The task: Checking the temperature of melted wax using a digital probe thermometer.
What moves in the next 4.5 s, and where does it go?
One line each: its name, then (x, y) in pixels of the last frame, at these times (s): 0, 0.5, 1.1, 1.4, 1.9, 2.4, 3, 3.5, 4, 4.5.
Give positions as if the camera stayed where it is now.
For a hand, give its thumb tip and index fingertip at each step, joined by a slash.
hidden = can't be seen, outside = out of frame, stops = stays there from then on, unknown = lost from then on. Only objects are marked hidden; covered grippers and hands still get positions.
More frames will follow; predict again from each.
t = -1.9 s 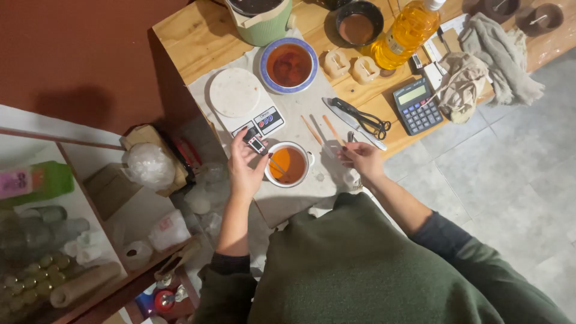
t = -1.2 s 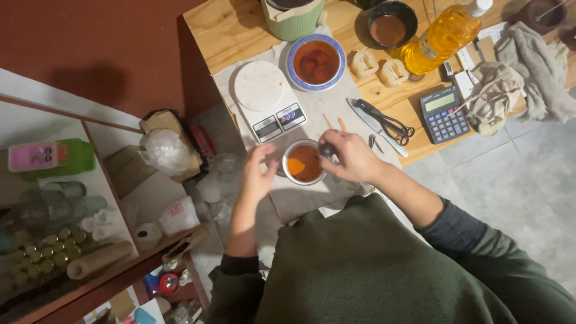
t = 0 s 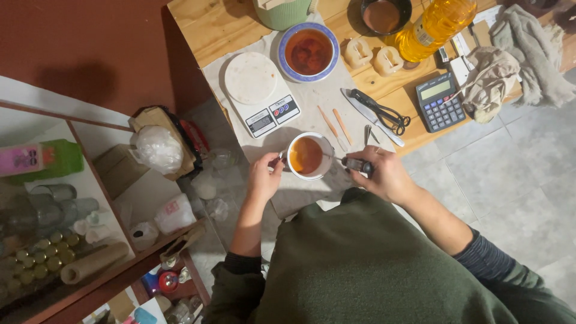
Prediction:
digital probe thermometer: (352, 163) (358, 169) (367, 163) (370, 166) (370, 166) (368, 167) (363, 168) (360, 164) (362, 160) (365, 158)
left hand: (282, 162)/(279, 156) (287, 158)/(285, 154) (291, 159)/(288, 153) stops
right hand: (354, 174)/(349, 157) (359, 179)/(354, 165) (370, 175)/(363, 159) (373, 177)/(365, 162) (373, 178)/(364, 163) (370, 178)/(361, 162) (368, 178)/(359, 164) (364, 173)/(356, 160) (366, 170)/(359, 155) (369, 166)/(363, 153)

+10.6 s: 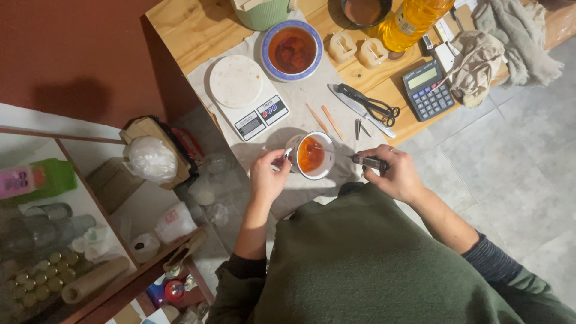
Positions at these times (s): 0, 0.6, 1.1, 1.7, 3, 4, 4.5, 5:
digital probe thermometer: (363, 160) (363, 168) (363, 165) (364, 167) (335, 161) (307, 171) (339, 159) (346, 165)
white enamel mug of melted wax: (314, 155) (314, 154) (315, 154) (315, 154) (302, 154) (298, 150) (301, 155) (306, 166)
left hand: (288, 159)/(285, 152) (288, 159)/(284, 151) (288, 159)/(285, 151) (288, 159)/(285, 151) (274, 160)/(272, 153) (302, 178)/(298, 159) (271, 156)/(274, 160) (288, 181)/(290, 184)
right hand: (367, 172)/(362, 158) (369, 176)/(362, 163) (368, 175)/(362, 163) (369, 175)/(363, 162) (336, 170)/(333, 157) (305, 184)/(304, 162) (337, 165)/(341, 153) (343, 172)/(339, 159)

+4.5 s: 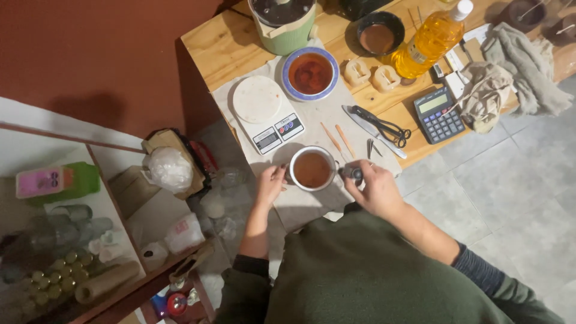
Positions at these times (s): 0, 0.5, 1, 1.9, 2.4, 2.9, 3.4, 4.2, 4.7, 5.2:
digital probe thermometer: (349, 173) (356, 179) (355, 174) (365, 169) (361, 174) (362, 169) (386, 173) (434, 165) (433, 168) (433, 170)
white enamel mug of melted wax: (312, 168) (317, 179) (318, 172) (320, 173) (324, 174) (326, 176) (334, 167) (386, 162) stops
left hand: (283, 169)/(285, 173) (298, 194)/(300, 197) (281, 157)/(280, 160) (311, 196)/(320, 200) (291, 166)/(288, 164) (300, 177)/(298, 182) (307, 175)/(304, 179) (332, 171)/(329, 173) stops
right hand: (347, 178)/(351, 167) (352, 186)/(349, 173) (355, 183)/(350, 170) (364, 176)/(362, 165) (361, 180)/(358, 171) (362, 176)/(359, 166) (387, 182)/(382, 168) (435, 175)/(436, 160) (433, 177)/(433, 162) (433, 179)/(434, 165)

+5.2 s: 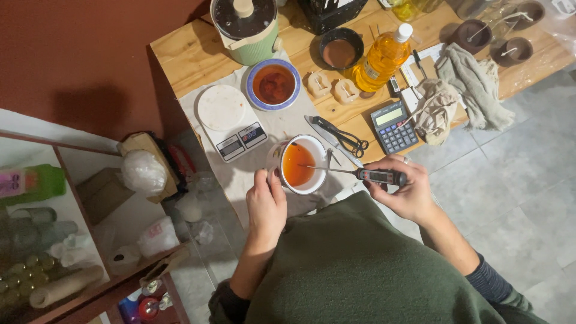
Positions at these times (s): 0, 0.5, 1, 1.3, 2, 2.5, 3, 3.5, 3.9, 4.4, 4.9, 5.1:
digital probe thermometer: (369, 175) (369, 175) (368, 175) (369, 175) (369, 175) (369, 175) (368, 175) (368, 176) (368, 176) (366, 179) (382, 216) (389, 221)
right hand: (369, 183)/(370, 170) (370, 184)/(369, 169) (370, 183)/(369, 169) (370, 184)/(369, 169) (370, 184)/(368, 170) (370, 182)/(369, 169) (370, 184)/(368, 170) (369, 184)/(367, 171) (369, 185)/(367, 171) (368, 191)/(367, 177) (378, 224)/(393, 211) (388, 224)/(401, 212)

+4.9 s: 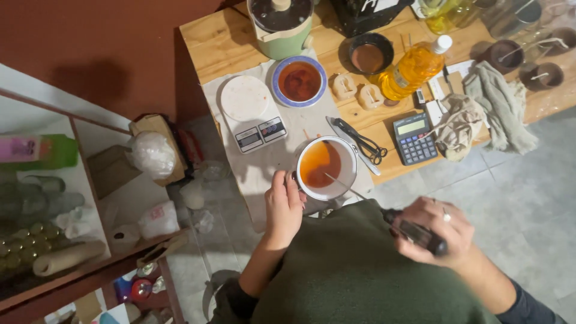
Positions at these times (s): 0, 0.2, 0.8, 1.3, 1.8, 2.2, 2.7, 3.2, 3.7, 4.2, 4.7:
digital probe thermometer: (400, 223) (407, 229) (396, 225) (401, 227) (401, 217) (396, 209) (395, 208) (375, 204) (361, 194) (369, 183) (341, 192)
white enamel mug of melted wax: (326, 167) (326, 166) (328, 168) (328, 169) (329, 169) (329, 171) (329, 172) (325, 168) (323, 168) (318, 169) (308, 170)
left hand: (293, 177)/(295, 176) (291, 178)/(295, 176) (292, 179)/(295, 178) (293, 179)/(296, 178) (293, 179)/(296, 177) (294, 180)/(298, 178) (293, 179)/(296, 178) (292, 179)/(297, 180) (290, 179)/(295, 180) (287, 181)/(294, 182) (276, 179)/(284, 185)
right hand: (395, 231)/(412, 220) (404, 232)/(420, 221) (391, 228)/(404, 216) (396, 226)/(407, 214) (395, 222)/(407, 209) (390, 218)/(402, 203) (388, 216)/(403, 202) (372, 211)/(377, 199) (359, 207)/(366, 193) (368, 190)/(370, 176) (338, 202)/(336, 189)

